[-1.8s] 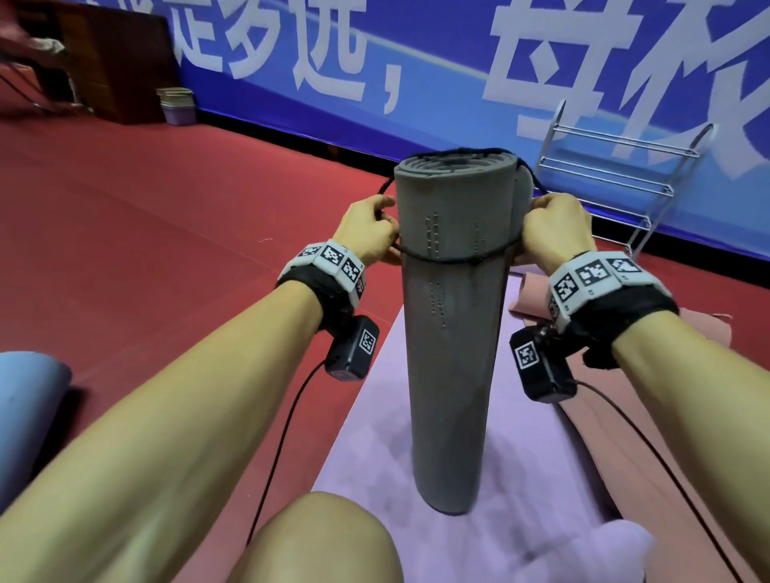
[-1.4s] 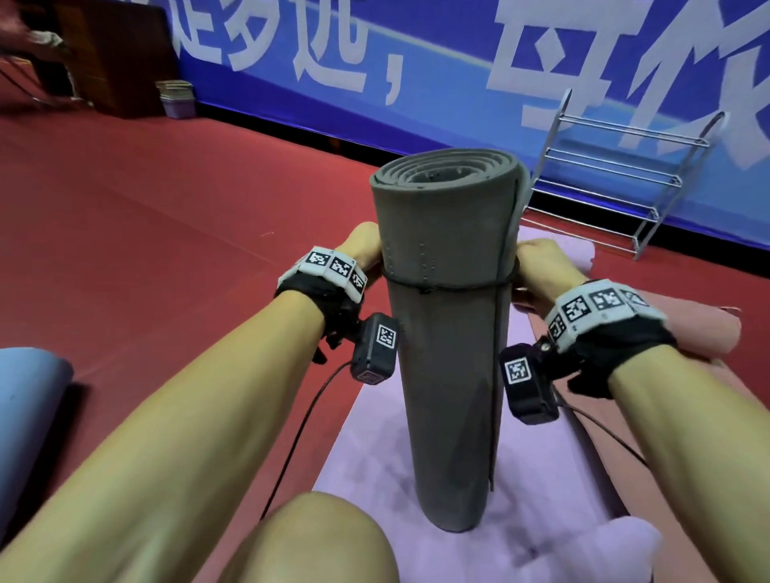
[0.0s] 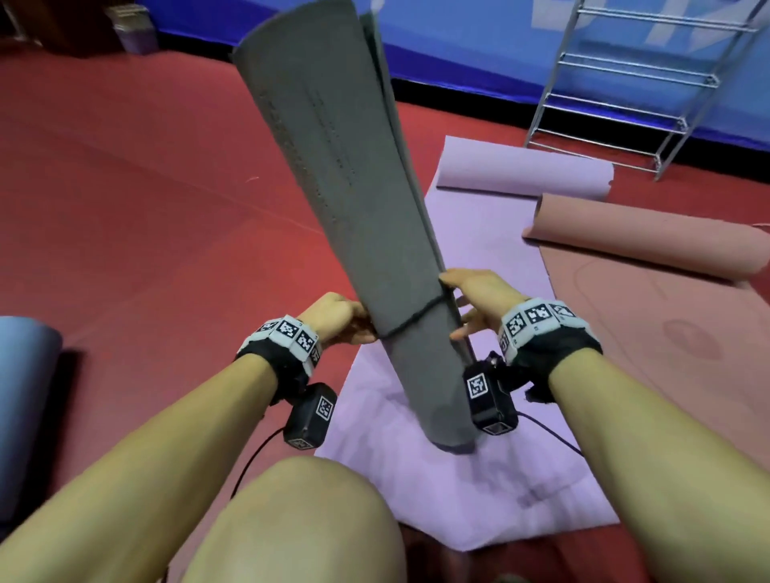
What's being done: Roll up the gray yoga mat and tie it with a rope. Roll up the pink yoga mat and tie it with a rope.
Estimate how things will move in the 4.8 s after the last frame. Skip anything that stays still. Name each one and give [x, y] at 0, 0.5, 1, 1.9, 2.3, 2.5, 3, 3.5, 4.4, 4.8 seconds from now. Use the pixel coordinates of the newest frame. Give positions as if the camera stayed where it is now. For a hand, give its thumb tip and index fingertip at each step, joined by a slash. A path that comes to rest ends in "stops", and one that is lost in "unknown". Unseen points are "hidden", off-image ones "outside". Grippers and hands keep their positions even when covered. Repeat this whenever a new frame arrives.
gray yoga mat: [367, 222] [208, 143] [224, 289] [206, 370] [206, 370] [206, 370] hidden hidden hidden hidden
black rope: [411, 319] [290, 264] [236, 220] [206, 299] hidden hidden hidden hidden hidden hidden
pink yoga mat: [674, 331] [674, 331] [674, 331] [674, 331] [674, 331] [674, 331] [674, 331] [674, 331] outside outside
left hand: [361, 323]/[376, 328] [233, 249]/[245, 247] [203, 247]/[207, 251] [193, 340]/[192, 331] [327, 247]/[331, 238] [428, 229]/[434, 222] outside/[766, 288] outside outside [684, 491]/[693, 494]
right hand: [438, 280]/[432, 286] [303, 196]/[304, 201] [254, 242]/[262, 286] [243, 376]/[246, 347] [407, 312]/[395, 291] [533, 316]/[516, 290] outside outside outside outside

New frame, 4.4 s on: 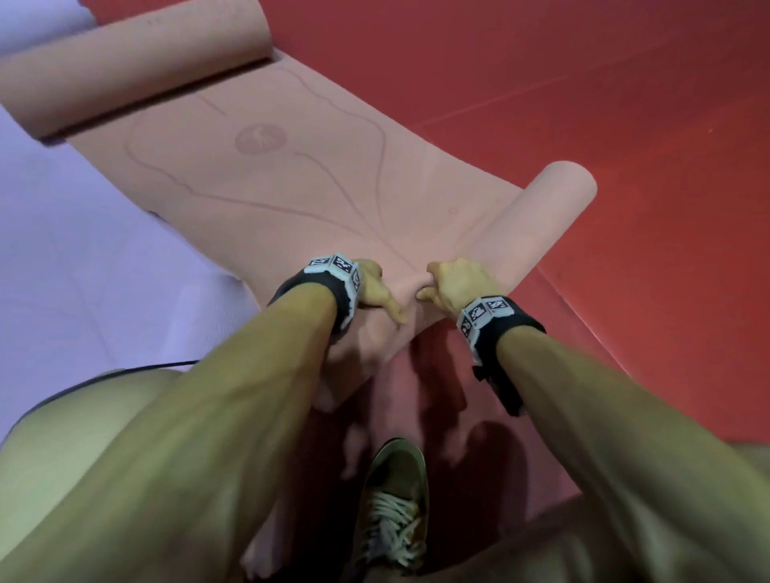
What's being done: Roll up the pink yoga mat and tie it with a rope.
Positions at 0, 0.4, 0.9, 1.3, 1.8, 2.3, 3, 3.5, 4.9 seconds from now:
pink yoga mat: [301, 174] [277, 188] [254, 203] [251, 212] [262, 226] [263, 228] [273, 252] [272, 250] [274, 244]
left hand: [407, 328]/[379, 286] [233, 305]/[250, 297] [231, 397]/[246, 341] [256, 413]/[256, 356] [261, 429]/[270, 388] [263, 445]/[288, 399] [269, 479]/[276, 438] [281, 467]/[275, 436] [275, 441]/[273, 404]
right hand: [418, 291]/[434, 281] [354, 356]/[340, 303] [308, 359]/[304, 320] [306, 386]/[306, 332] [311, 423]/[313, 372] [317, 420]/[325, 380] [327, 456]/[331, 427] [326, 433]/[329, 416] [336, 410]/[335, 371]

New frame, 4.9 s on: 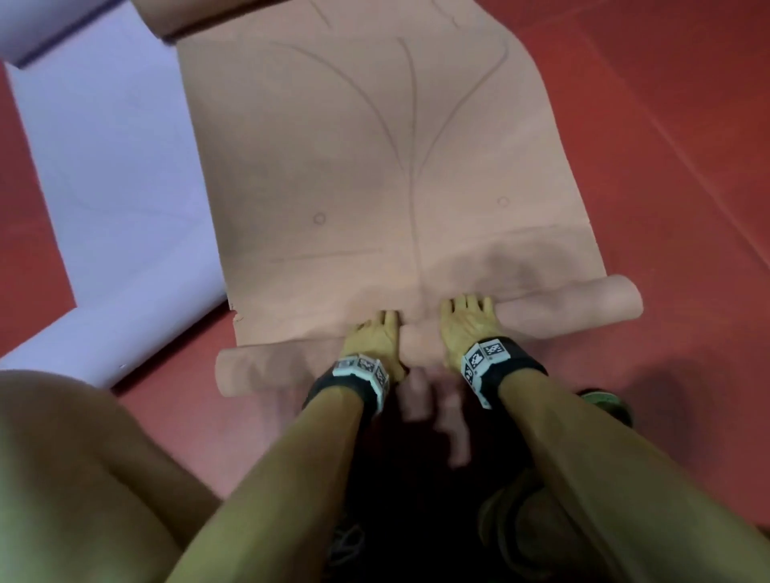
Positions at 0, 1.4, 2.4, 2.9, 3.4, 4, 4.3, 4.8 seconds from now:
pink yoga mat: [385, 168] [373, 163] [371, 146] [372, 147] [383, 150] [377, 143] [374, 145] [384, 147]
left hand: [395, 366]/[390, 331] [395, 369]/[405, 334] [368, 347]/[380, 301] [374, 334]/[378, 303] [367, 352]/[360, 331] [389, 367]/[386, 310] [375, 346]/[376, 324] [390, 363]/[385, 323]
right hand: [456, 344]/[453, 306] [462, 353]/[453, 314] [460, 307]/[455, 295] [472, 300]/[463, 270] [481, 309]/[467, 292] [488, 338]/[461, 290] [474, 333]/[453, 280] [480, 315]/[459, 288]

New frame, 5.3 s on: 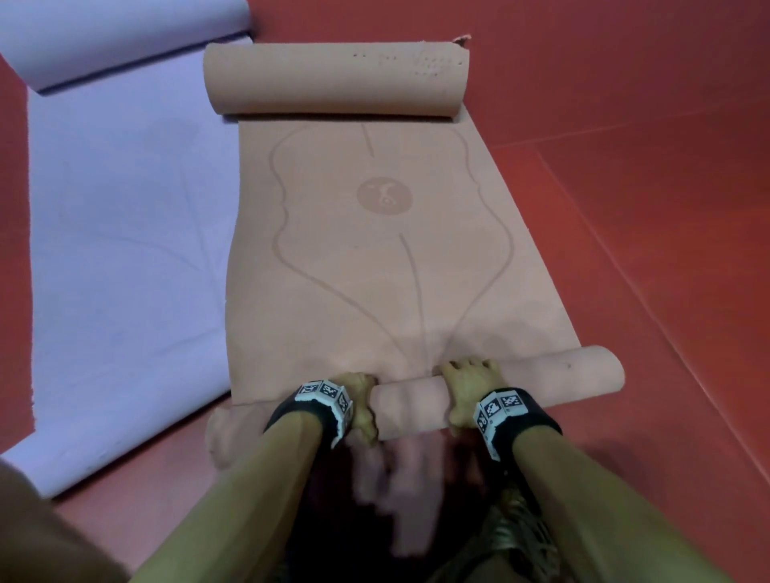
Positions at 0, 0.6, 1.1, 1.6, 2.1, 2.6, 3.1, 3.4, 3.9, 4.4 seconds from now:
pink yoga mat: [391, 240] [387, 237] [389, 236] [401, 244] [400, 241] [401, 245] [421, 260] [431, 271] [425, 259] [427, 261]
left hand: [364, 428]/[375, 396] [379, 428]/[381, 374] [375, 415]/[380, 366] [374, 395]/[381, 368] [374, 401]/[376, 366] [375, 417]/[381, 366] [407, 436]/[412, 404] [411, 451]/[413, 389] [407, 407]/[420, 382] [415, 394]/[414, 365]
right hand: [451, 423]/[436, 372] [440, 418]/[427, 359] [442, 415]/[424, 366] [432, 421]/[428, 371] [429, 421]/[427, 355] [439, 405]/[426, 351] [467, 429]/[445, 390] [472, 429]/[450, 387] [446, 432]/[438, 364] [442, 408]/[429, 353]

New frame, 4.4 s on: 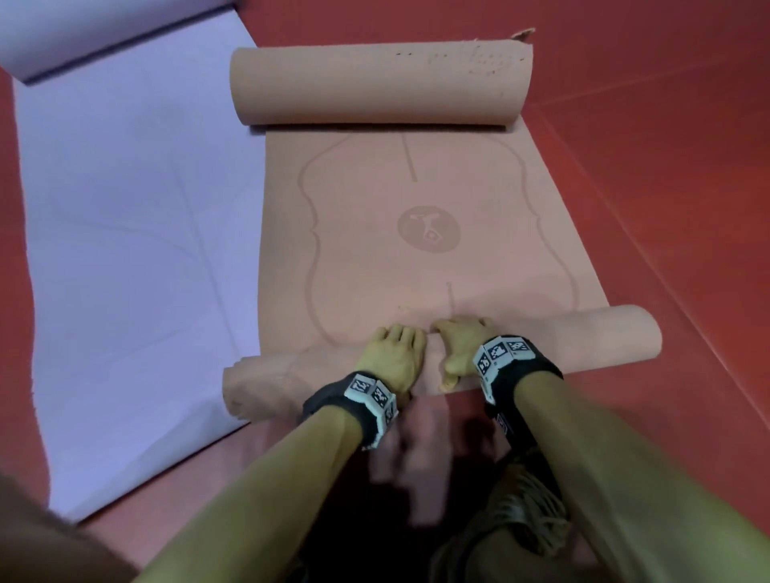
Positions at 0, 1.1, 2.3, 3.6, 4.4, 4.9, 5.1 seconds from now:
pink yoga mat: [427, 234] [446, 235] [437, 251] [450, 269] [450, 259] [454, 286] [448, 296]
left hand: [419, 372]/[417, 342] [414, 374]/[422, 355] [365, 388]/[368, 329] [379, 400]/[394, 346] [406, 381]/[393, 307] [387, 392]/[392, 356] [390, 387]/[392, 358]
right hand: [447, 385]/[433, 330] [450, 383]/[449, 329] [435, 378]/[439, 334] [453, 402]/[441, 339] [441, 338]/[452, 305] [464, 410]/[445, 345] [440, 413]/[448, 337]

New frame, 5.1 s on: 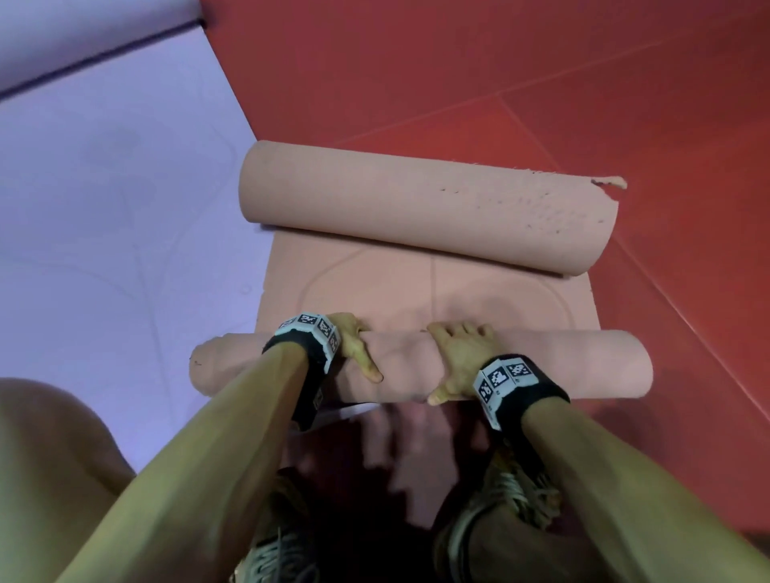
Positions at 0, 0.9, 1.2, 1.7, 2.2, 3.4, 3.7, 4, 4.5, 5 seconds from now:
pink yoga mat: [427, 286] [424, 271] [440, 298] [434, 295] [436, 288] [429, 314] [425, 297] [424, 286] [423, 297] [423, 305]
left hand: [378, 380]/[378, 353] [391, 364]/[383, 315] [409, 373]/[413, 325] [408, 371]/[414, 304] [423, 365]/[419, 338] [408, 380]/[424, 332] [409, 332]/[402, 309] [393, 371]/[397, 301] [394, 377]/[401, 308] [390, 356]/[400, 322]
right hand: [429, 401]/[431, 326] [445, 374]/[442, 293] [476, 384]/[445, 330] [463, 336]/[447, 299] [431, 320]/[449, 298] [444, 369]/[438, 314] [435, 326]/[458, 252] [431, 330]/[443, 290] [451, 363]/[438, 302] [434, 381]/[429, 301]

